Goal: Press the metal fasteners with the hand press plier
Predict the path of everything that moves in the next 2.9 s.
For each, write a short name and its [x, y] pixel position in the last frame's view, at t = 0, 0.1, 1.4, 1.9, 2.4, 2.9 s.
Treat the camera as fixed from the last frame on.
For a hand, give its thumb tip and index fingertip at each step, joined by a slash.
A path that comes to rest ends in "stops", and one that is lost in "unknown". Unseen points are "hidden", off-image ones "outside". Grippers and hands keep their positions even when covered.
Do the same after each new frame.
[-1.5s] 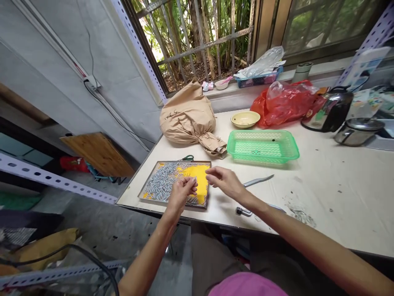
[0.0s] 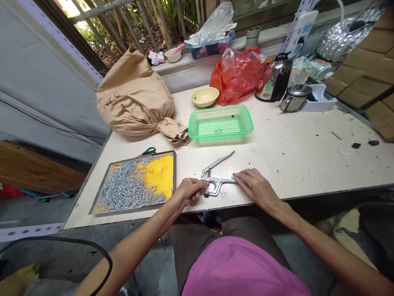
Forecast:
left hand: [210, 183]/[204, 189] [211, 184]/[205, 190] [214, 190]/[207, 193] [215, 191]/[208, 194] [218, 190]/[205, 198] [226, 182]/[226, 167]
right hand: [239, 180]/[232, 176] [239, 181]/[232, 177] [230, 187]/[220, 159] [230, 188]/[222, 160] [228, 182]/[224, 167] [230, 176]/[227, 160]

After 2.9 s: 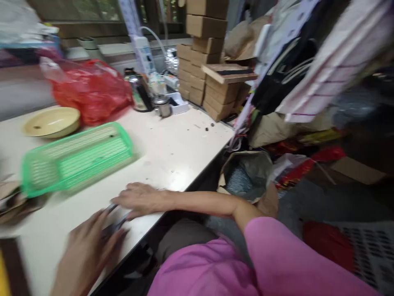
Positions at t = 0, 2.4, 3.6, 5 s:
metal hand press plier: [114, 222] [126, 215] [97, 250] [107, 240]
left hand: [124, 230]/[122, 209] [132, 211]/[129, 201] [92, 237]/[80, 220] outside
right hand: [127, 219]/[118, 203] [241, 168]/[241, 169] [129, 228]/[113, 212] [127, 229]/[129, 228]

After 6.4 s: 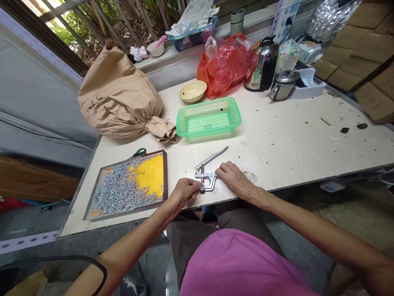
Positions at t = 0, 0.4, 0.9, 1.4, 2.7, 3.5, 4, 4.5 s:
metal hand press plier: [208, 173] [208, 174] [209, 176] [210, 175] [205, 178] [198, 184] [201, 185] [201, 185]
left hand: [206, 183]/[201, 191] [208, 186]/[200, 194] [207, 187]/[202, 195] [206, 181]/[201, 184] [228, 187]/[233, 181] [173, 194]/[175, 200] [186, 131]/[186, 124] unknown
right hand: [220, 176]/[219, 177] [220, 178]/[218, 179] [222, 183]/[212, 158] [219, 178]/[218, 165] [220, 156]/[221, 157] [195, 188]/[194, 189] [195, 115]/[199, 108] [230, 179]/[229, 178]

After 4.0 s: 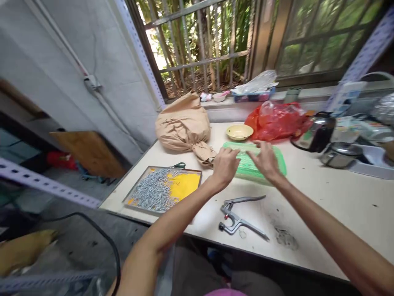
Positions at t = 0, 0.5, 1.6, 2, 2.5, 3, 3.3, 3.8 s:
metal hand press plier: [237, 216] [237, 216] [241, 214] [243, 213] [245, 212] [244, 213] [244, 213] [256, 213]
small metal fastener: hidden hidden [203, 203] [232, 223] [233, 224] [232, 225] [232, 225] hidden
right hand: [247, 152]/[251, 147] [266, 227]/[263, 225] [259, 223]/[252, 221] [260, 223]/[254, 223] [260, 222]/[256, 223] [255, 228]/[250, 193] [255, 225]/[254, 203] [261, 226]/[257, 209]

